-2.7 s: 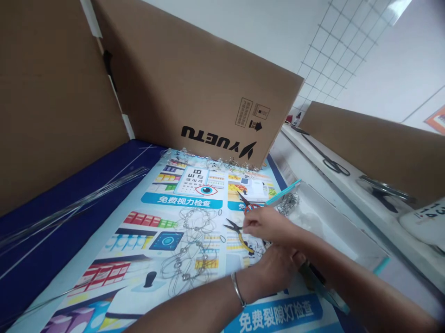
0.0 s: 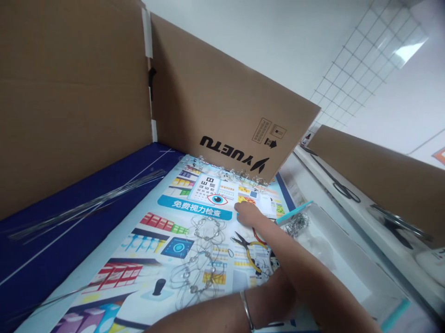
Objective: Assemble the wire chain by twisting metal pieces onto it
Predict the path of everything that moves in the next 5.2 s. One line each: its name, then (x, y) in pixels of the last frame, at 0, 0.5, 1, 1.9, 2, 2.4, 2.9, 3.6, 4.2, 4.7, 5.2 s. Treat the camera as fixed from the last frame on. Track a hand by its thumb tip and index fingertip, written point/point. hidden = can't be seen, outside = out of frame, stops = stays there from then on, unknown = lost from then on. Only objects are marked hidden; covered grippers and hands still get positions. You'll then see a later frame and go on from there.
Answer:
teal cardboard box with white interior: hidden hidden (337, 260) (324, 264) (322, 263) (322, 263) (323, 264) (321, 264) (324, 260) (322, 259) (320, 259)
right hand: (236, 215)/(237, 209) (237, 236)/(234, 235) (269, 241)/(264, 242) (334, 292)/(329, 290) (332, 294)/(328, 291) (332, 303)/(323, 295) (337, 288)/(322, 274) (342, 297)/(341, 301) (328, 314)/(328, 304) unknown

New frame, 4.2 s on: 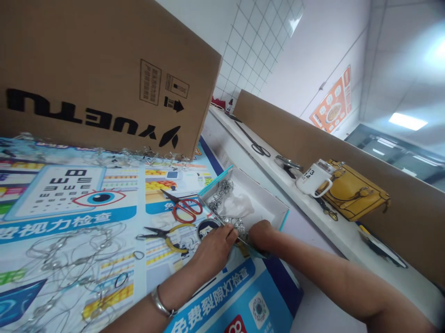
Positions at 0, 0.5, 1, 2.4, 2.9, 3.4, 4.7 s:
small black elastic band: hidden hidden hidden (240, 217) (146, 243) (141, 256) (141, 256)

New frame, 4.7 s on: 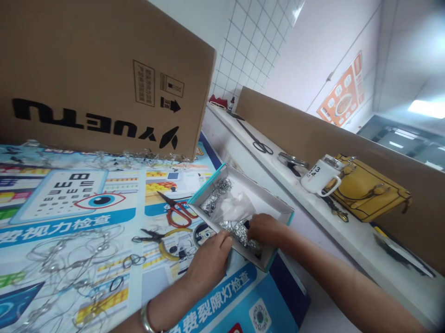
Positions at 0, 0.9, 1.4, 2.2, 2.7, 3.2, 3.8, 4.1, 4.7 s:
right hand: (256, 240)/(255, 242) (252, 235)/(243, 236) (256, 233)/(249, 232) (263, 260)/(260, 258) (257, 237)/(245, 237) (249, 246)/(249, 247) (246, 242)/(246, 240) (247, 243)/(249, 243) (254, 242)/(249, 241)

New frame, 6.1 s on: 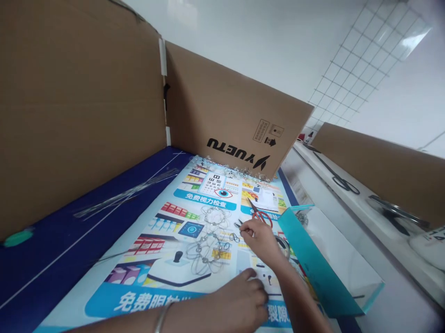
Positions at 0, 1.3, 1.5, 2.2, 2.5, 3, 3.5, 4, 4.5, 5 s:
small black elastic band: (232, 237) (238, 251) (246, 268) stops
small black elastic band: (236, 239) (236, 239) (236, 239) (235, 253) (235, 265) stops
black elastic ring: hidden hidden hidden hidden hidden hidden hidden (246, 262) (244, 233) (256, 235)
right hand: (247, 232)/(243, 232) (242, 248)/(237, 253) (245, 252)/(236, 256) (239, 249)/(236, 256) (245, 245)/(241, 250) (237, 223)/(236, 227) (244, 247)/(239, 252) (242, 263)/(241, 264) (245, 233)/(242, 234) (256, 234)/(253, 236)

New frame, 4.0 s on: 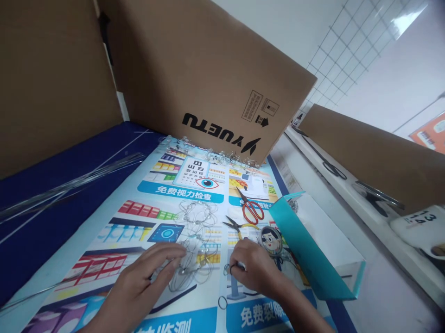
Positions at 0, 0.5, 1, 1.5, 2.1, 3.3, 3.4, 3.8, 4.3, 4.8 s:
silver looped wire chain: (193, 261) (193, 261) (193, 261) (193, 261) (193, 261) (193, 261) (193, 261) (194, 257) (194, 253) (198, 248)
yellow-handled pliers: (238, 228) (238, 228) (245, 226) stops
black elastic ring: (241, 265) (235, 230) (249, 231) (206, 275) (198, 280) hidden hidden (224, 235) (208, 239) (216, 235)
left hand: (179, 265)/(184, 254) (179, 262)/(185, 255) (174, 256)/(183, 253) (202, 285)/(203, 277) (182, 288)/(196, 288) (189, 298)/(195, 301) (183, 284)/(190, 287) (175, 250)/(181, 251) (182, 251)/(187, 253) (182, 252)/(190, 254)
right hand: (235, 267)/(234, 269) (237, 230)/(233, 231) (250, 229)/(246, 232) (213, 272)/(208, 276) (210, 279)/(201, 284) unknown

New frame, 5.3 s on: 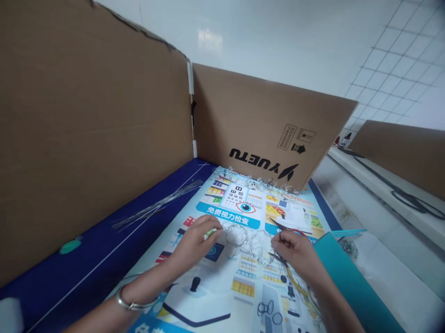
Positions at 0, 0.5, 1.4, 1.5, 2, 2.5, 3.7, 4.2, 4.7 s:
silver looped wire chain: (247, 244) (250, 238) (252, 229) (253, 225) (251, 218) (249, 213) (251, 218) (250, 219) (247, 218)
black elastic ring: (280, 237) (275, 223) (279, 220) (278, 218) (274, 214) (272, 214) hidden hidden hidden
left hand: (219, 230)/(224, 232) (237, 218)/(235, 224) (232, 216)/(234, 220) (232, 213)/(234, 217) (232, 209)/(234, 212) (232, 207)/(233, 208) (246, 230)/(246, 220) (244, 228)/(244, 222) (240, 224)/(239, 220)
right hand: (274, 242)/(278, 251) (277, 229)/(279, 235) (278, 221)/(278, 225) (278, 219)/(278, 221) (273, 214)/(273, 216) (270, 216)/(268, 218) (253, 233)/(249, 227) (249, 241)/(247, 226) (248, 239)/(243, 236)

